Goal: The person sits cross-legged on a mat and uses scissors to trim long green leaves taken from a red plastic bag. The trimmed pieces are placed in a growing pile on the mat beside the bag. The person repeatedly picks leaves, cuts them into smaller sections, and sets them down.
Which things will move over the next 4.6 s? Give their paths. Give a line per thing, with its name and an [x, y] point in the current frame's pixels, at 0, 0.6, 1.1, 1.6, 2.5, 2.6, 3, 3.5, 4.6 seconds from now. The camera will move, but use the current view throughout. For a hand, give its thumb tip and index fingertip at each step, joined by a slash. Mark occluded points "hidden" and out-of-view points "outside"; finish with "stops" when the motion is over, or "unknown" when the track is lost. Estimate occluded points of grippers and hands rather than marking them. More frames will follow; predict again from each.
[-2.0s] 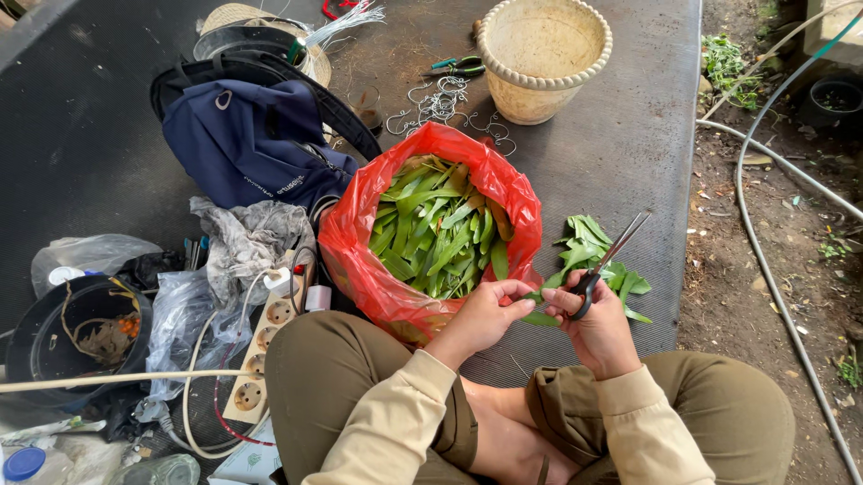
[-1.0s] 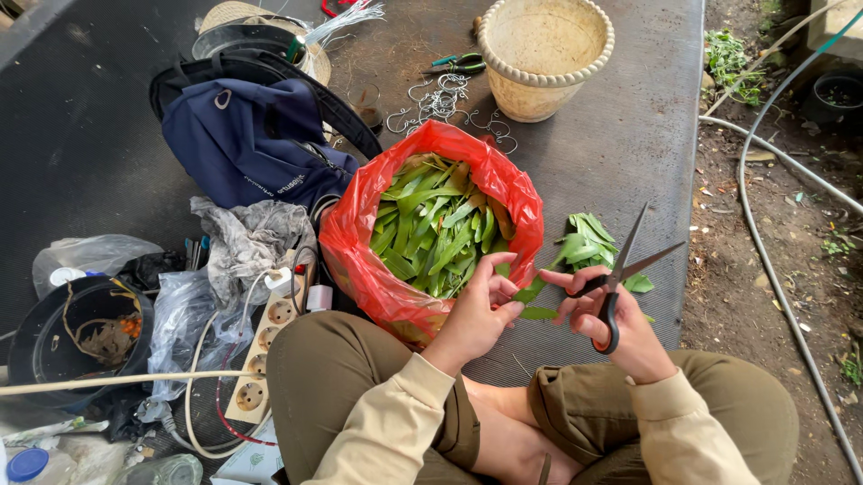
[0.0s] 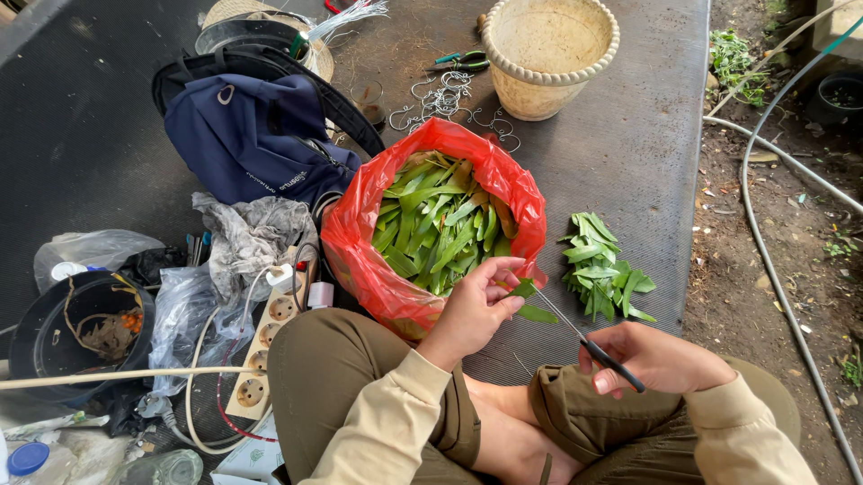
green leaf sprig: [527, 298] [519, 289] [529, 302] [528, 301] [528, 303] [528, 303] [529, 304] [547, 301] [552, 300]
left hand: [522, 303]/[524, 265] [515, 293]/[511, 257] [523, 308]/[521, 266] [522, 309]/[518, 269] [522, 315]/[516, 267] [522, 315]/[517, 267] [524, 316]/[519, 270] [544, 309]/[540, 267] [549, 306]/[546, 271]
right hand: [591, 390]/[590, 378] [604, 395]/[599, 386] [584, 385]/[599, 375] [568, 379]/[592, 368] [578, 363]/[590, 327] [570, 367]/[589, 329] [555, 375]/[591, 345] [570, 366]/[610, 347] [578, 365]/[616, 345]

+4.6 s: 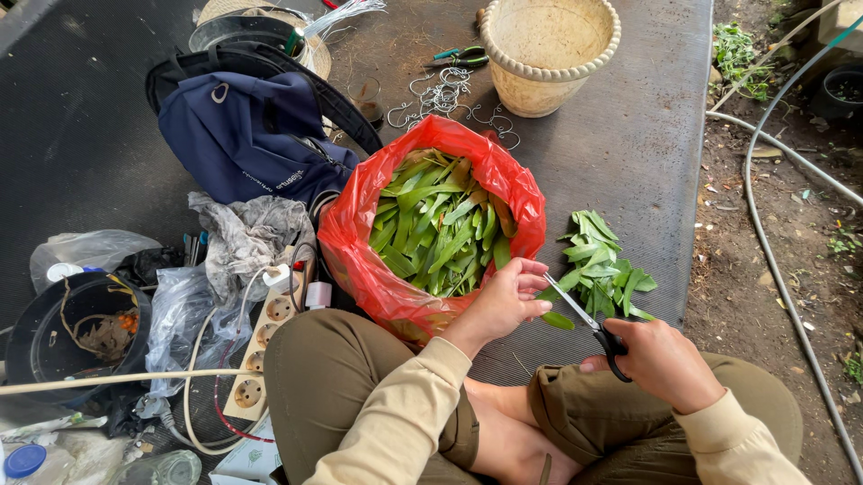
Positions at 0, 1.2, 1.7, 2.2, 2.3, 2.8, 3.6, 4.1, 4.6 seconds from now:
black-handled scissors: [597, 329] [590, 340] [603, 335] [608, 257] [604, 260] [578, 280] [775, 334] hidden hidden
green leaf sprig: [552, 299] [548, 316] [551, 304] [548, 297] [540, 296] [520, 275] hidden hidden hidden
left hand: [549, 305]/[546, 270] [546, 321]/[560, 301] [539, 311]/[552, 282] [534, 309]/[547, 279] [527, 298]/[538, 273] [516, 277]/[515, 259] [418, 221]/[417, 211] [406, 232]/[401, 228] [503, 278]/[505, 266]
right hand: [577, 366]/[616, 345] [596, 387]/[611, 384] [600, 379]/[615, 373] [571, 277]/[582, 272] [571, 273]/[584, 268] [542, 303]/[556, 299] [592, 283]/[618, 287] [491, 310]/[519, 297] [511, 316]/[539, 300]

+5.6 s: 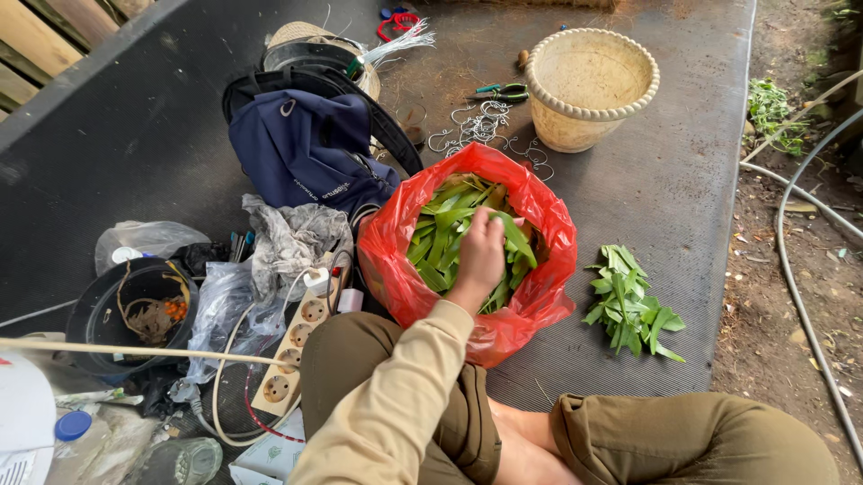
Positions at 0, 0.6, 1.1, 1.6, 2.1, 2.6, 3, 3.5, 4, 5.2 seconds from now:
black-handled scissors: hidden hidden [562, 321] [596, 265] [564, 352] [559, 335] [554, 329] stops
long broad green leaf: [516, 238] [467, 271] [528, 289] [536, 298] [525, 295] [528, 303] stops
left hand: [497, 221]/[505, 221] [440, 211]/[468, 211] [524, 265]/[547, 270] [538, 316]/[551, 298] [525, 288]/[531, 285] [531, 300]/[537, 294] [536, 292]/[538, 297] stops
right hand: [543, 327]/[573, 306] [535, 329]/[575, 301] [518, 324]/[552, 302] [560, 283]/[580, 266] [551, 388]/[552, 369] [549, 372]/[550, 365] [542, 367]/[544, 360] [543, 368]/[545, 359] [545, 367]/[541, 355] [541, 362]/[533, 341]

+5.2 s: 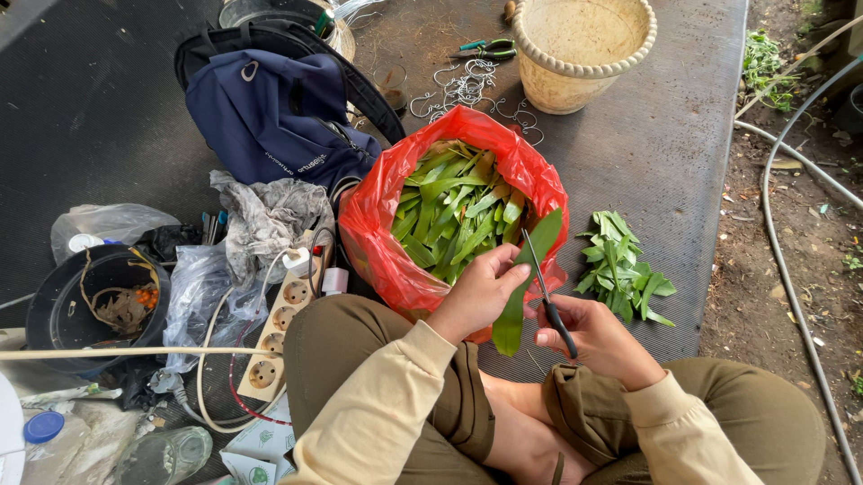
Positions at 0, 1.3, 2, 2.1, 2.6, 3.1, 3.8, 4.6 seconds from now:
black-handled scissors: [547, 300] [559, 311] [553, 299] [553, 298] [551, 297] [549, 295] [573, 289] [541, 314]
long broad green leaf: [522, 279] [516, 267] [530, 274] [530, 274] [531, 278] [526, 287] [498, 304] [500, 281]
left hand: [528, 267]/[536, 267] [532, 273]/[535, 277] [534, 276]/[546, 289] [533, 276]/[543, 290] [533, 282]/[541, 299] [534, 284]/[541, 303] [520, 292]/[534, 287] [506, 272]/[508, 252]
right hand: [536, 337]/[526, 316] [555, 355]/[553, 343] [550, 344]/[547, 334] [549, 344]/[550, 336] [547, 345]/[550, 335] [546, 345]/[551, 335] [559, 317]/[565, 318] [535, 354]/[538, 341]

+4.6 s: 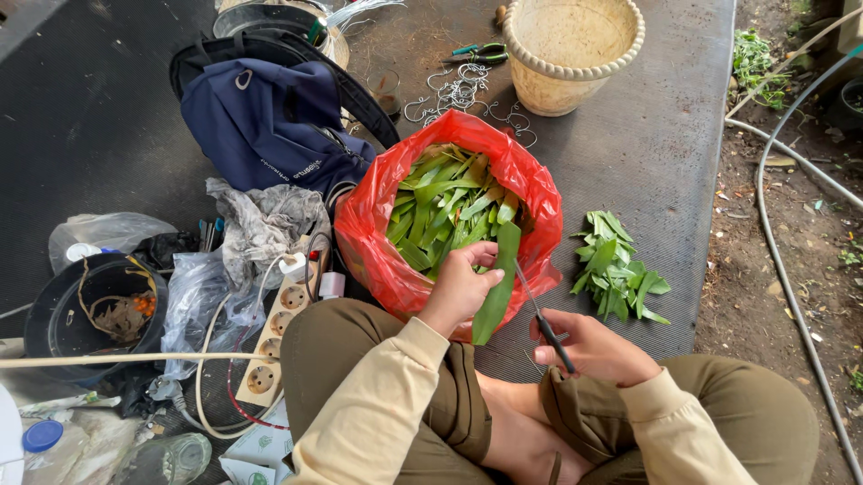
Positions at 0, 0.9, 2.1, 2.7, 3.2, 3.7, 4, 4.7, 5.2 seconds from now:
black-handled scissors: [538, 314] [536, 308] [542, 309] [544, 310] [543, 310] [543, 299] stops
long broad green leaf: [498, 283] [510, 277] [518, 271] [519, 273] [521, 278] [531, 253] [526, 256] [532, 255] [506, 230]
left hand: [503, 274]/[505, 254] [509, 272]/[496, 258] [513, 280]/[502, 251] [511, 281]/[500, 252] [513, 285]/[501, 256] [528, 287]/[512, 259] [515, 278]/[507, 256] [527, 292]/[515, 256] [509, 258]/[498, 235]
right hand: [533, 354]/[536, 342] [529, 350]/[537, 343] [537, 349]/[545, 346] [538, 354]/[555, 347] [536, 352]/[552, 346] [532, 337]/[548, 334] [530, 335]/[536, 327] stops

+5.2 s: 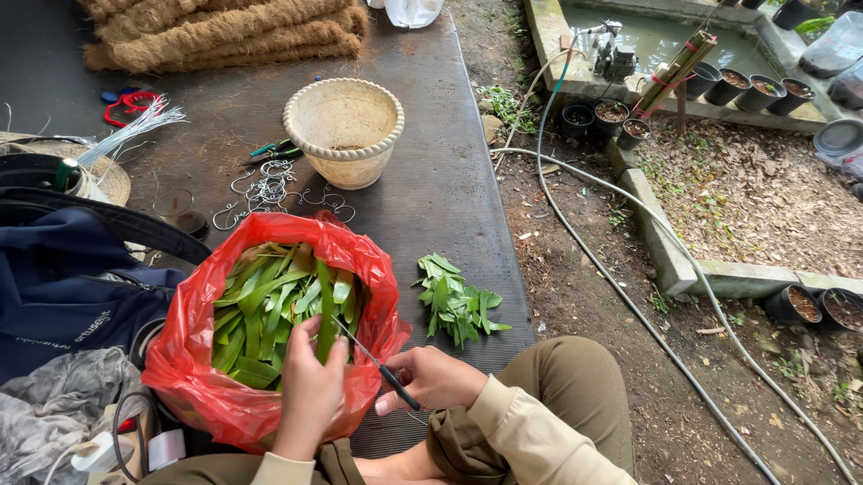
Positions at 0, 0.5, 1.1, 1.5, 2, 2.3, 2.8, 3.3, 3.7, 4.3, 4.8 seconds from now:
black-handled scissors: [380, 366] [391, 362] [378, 359] [375, 360] [376, 361] [376, 363] [377, 364] [378, 364] [372, 368] [373, 368] [424, 310]
long broad green leaf: [326, 313] [334, 314] [354, 322] [356, 324] [355, 326] [360, 332] [363, 335] [361, 338] [369, 337] [364, 335] [380, 342]
left hand: [338, 338]/[322, 320] [329, 333]/[334, 321] [348, 338]/[354, 334] [350, 341]/[353, 337] [348, 342]/[351, 340] [354, 348]/[361, 345] [359, 351]/[366, 345] [352, 342]/[366, 351] [352, 343]/[358, 353] [349, 339]/[355, 354] [376, 351]/[383, 356]
right hand: [380, 409]/[384, 390] [393, 406]/[397, 391] [381, 402]/[394, 389] [380, 403]/[395, 390] [379, 404]/[397, 391] [382, 406]/[395, 394] [383, 405]/[396, 394] [382, 408]/[400, 393] [379, 409]/[392, 401] [378, 411]/[390, 401] [397, 334]/[406, 317]

